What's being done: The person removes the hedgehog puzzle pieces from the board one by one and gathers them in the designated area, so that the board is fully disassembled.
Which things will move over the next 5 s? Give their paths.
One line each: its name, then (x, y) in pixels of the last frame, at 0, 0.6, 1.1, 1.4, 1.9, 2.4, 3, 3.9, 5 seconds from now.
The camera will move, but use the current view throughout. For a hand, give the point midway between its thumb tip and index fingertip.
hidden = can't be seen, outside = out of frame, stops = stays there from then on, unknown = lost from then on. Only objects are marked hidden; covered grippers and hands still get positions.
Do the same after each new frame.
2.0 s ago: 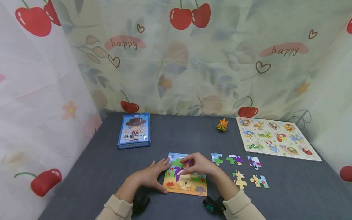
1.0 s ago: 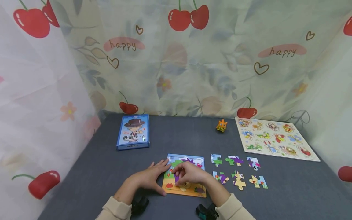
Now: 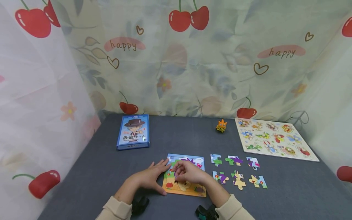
corner puzzle piece with red apples: (172, 183) (172, 182) (179, 182) (188, 183) (197, 185) (209, 191) (220, 196) (222, 200) (222, 200)
right hand: (174, 173) (173, 172) (181, 171) (188, 172) (198, 174) (208, 179) (218, 184) (221, 188) (222, 192)

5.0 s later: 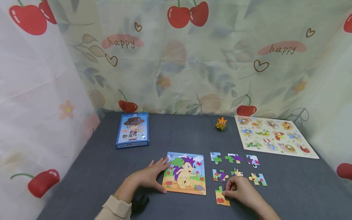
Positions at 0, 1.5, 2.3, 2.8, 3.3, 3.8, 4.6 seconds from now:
right hand: (222, 190) (214, 180) (187, 178) (186, 180) (186, 179) (187, 177) (188, 176)

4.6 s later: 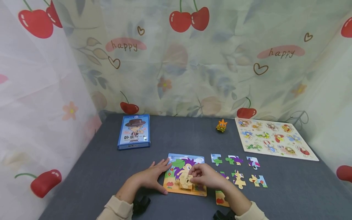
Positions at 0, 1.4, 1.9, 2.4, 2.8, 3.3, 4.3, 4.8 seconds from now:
puzzle piece with hedgehog belly and feet: (186, 183) (222, 188) (234, 192) (243, 197) (245, 200) stops
right hand: (189, 177) (222, 179) (234, 184) (243, 188) (245, 192) (244, 193) (243, 196) (243, 192)

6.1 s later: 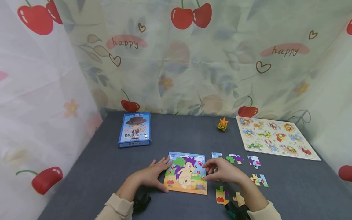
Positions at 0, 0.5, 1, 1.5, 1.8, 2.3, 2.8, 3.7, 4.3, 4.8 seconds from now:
corner puzzle piece with purple grapes: (199, 185) (199, 185) (199, 185) (198, 185) (198, 185) (200, 184) (210, 182) (244, 190) (262, 197) (268, 201)
right hand: (202, 171) (195, 175) (196, 177) (197, 175) (197, 174) (200, 171) (210, 171) (242, 177) (256, 183) (263, 187)

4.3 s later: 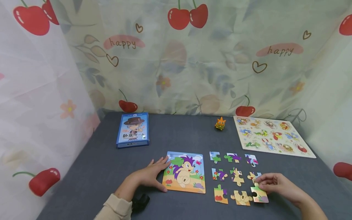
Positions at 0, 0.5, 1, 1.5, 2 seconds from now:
corner puzzle piece with purple grapes: (260, 194) (265, 199) stops
right hand: (254, 180) (260, 185) (261, 188) (260, 189) (260, 190)

